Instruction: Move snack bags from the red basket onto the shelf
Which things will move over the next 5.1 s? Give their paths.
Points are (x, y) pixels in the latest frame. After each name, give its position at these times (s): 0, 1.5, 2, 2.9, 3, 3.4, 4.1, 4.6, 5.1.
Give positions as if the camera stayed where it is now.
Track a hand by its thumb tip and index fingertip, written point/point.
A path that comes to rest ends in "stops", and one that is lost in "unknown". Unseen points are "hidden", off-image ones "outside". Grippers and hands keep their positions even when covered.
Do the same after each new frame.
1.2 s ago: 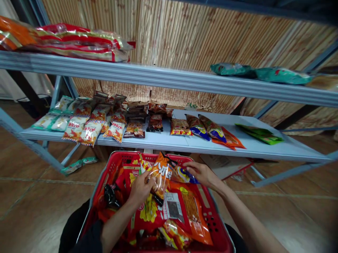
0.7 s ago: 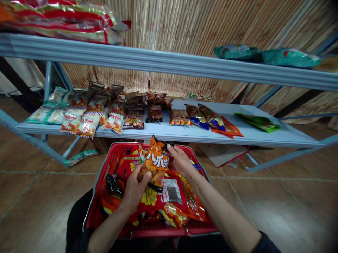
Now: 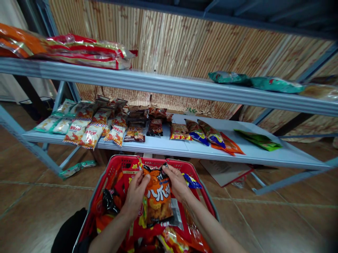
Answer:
orange and black snack bag: (158, 195) (154, 184) (154, 180) (160, 173) (160, 174) (156, 181) (160, 178) (160, 178) (161, 181)
left hand: (151, 173)/(150, 171) (141, 159)/(140, 163) (139, 157)/(138, 161) (158, 181)/(153, 169) (160, 183)/(155, 170) (151, 178)/(149, 171) (158, 194)/(150, 176) (155, 193)/(151, 177) (159, 198)/(154, 180)
right hand: (162, 167)/(161, 171) (162, 169)/(157, 172) (167, 175)/(156, 179) (164, 182)/(163, 170) (162, 184)/(163, 169) (163, 188)/(161, 178) (167, 190)/(164, 181) (168, 192)/(166, 180) (168, 193)/(167, 179)

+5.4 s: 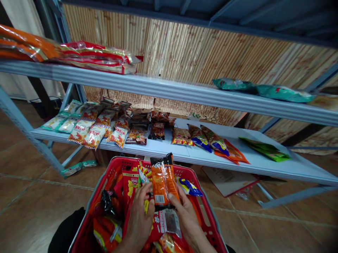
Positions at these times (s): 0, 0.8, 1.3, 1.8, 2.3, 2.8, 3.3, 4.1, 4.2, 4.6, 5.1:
orange and black snack bag: (164, 181) (151, 180) (154, 183) (157, 180) (154, 178) (163, 181) (157, 185) (166, 196) (166, 198) (164, 167) (180, 134)
left hand: (154, 201)/(152, 184) (152, 192)/(142, 179) (150, 192)/(147, 177) (154, 188)/(148, 173) (153, 183)/(145, 175) (146, 184)/(145, 174) (147, 194)/(144, 208) (153, 201)/(153, 190) (157, 202)/(157, 192) (161, 173)/(160, 171) (174, 138)/(174, 138)
right hand: (170, 192)/(170, 179) (161, 207)/(159, 189) (166, 193)/(162, 188) (169, 191)/(166, 185) (169, 192)/(169, 187) (180, 176)/(178, 173) (174, 167)/(172, 164) (180, 163)/(178, 165) (178, 163)/(176, 165) (177, 174)/(172, 166) (184, 141)/(184, 139)

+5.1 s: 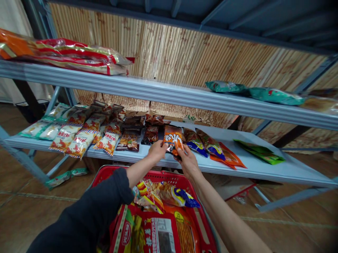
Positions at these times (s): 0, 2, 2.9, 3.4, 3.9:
orange and black snack bag: (173, 139) (163, 137) (166, 139) (165, 141) hidden
left hand: (167, 144)/(168, 143) (153, 147)/(155, 140) (151, 150)/(155, 143) (158, 150)/(159, 141) (160, 151)/(161, 143)
right hand: (177, 147)/(178, 143) (170, 141)/(167, 134) (171, 143)/(169, 135) (170, 142)/(169, 137) unknown

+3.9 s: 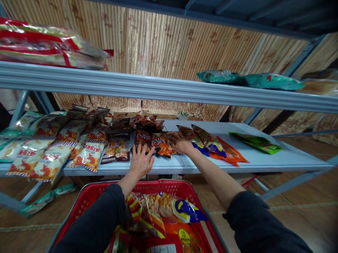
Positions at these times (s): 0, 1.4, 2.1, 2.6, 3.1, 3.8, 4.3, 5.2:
left hand: (154, 157)/(155, 147) (152, 155)/(149, 146) (145, 156)/(149, 147) (145, 153)/(146, 150) (153, 147)/(149, 137) (150, 148)/(148, 141) (149, 149)/(147, 141) (146, 146)/(146, 137)

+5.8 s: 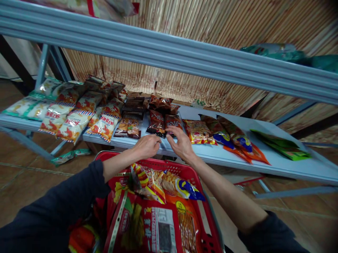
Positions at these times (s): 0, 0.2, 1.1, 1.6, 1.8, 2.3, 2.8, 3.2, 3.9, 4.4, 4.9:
orange and black snack bag: hidden hidden (90, 215) (119, 195) (133, 186) (152, 188) (151, 195) (154, 201) (149, 193) (155, 212) (157, 190)
right hand: (169, 135)/(165, 130) (158, 159)/(152, 157) (133, 197)/(127, 185) (140, 194)/(135, 185) (152, 175)/(141, 174) (170, 190)/(178, 167) (178, 197)/(178, 194) (182, 205)/(185, 207) (177, 217)/(177, 211) (167, 188)/(166, 180) (176, 179)/(176, 173)

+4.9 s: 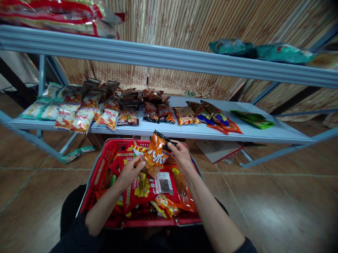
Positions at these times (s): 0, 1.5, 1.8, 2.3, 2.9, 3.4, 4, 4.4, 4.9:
orange and black snack bag: (156, 154) (152, 157) (148, 151) (146, 147) (144, 154) (143, 164) (155, 157) (149, 154) (148, 154)
left hand: (147, 163)/(149, 157) (134, 165)/(136, 167) (131, 161)/(132, 163) (133, 164)/(135, 162) (132, 142)/(135, 139) (141, 139)/(140, 143) (150, 154)/(144, 148) (146, 155)/(144, 147) (144, 153)/(143, 145)
right hand: (168, 143)/(169, 142) (163, 133)/(162, 137) (166, 133)/(164, 133) (152, 167)/(154, 165) (154, 172)/(157, 170) (154, 176)/(157, 174) (152, 181)/(143, 179) (146, 189)/(137, 185) (162, 163)/(160, 156)

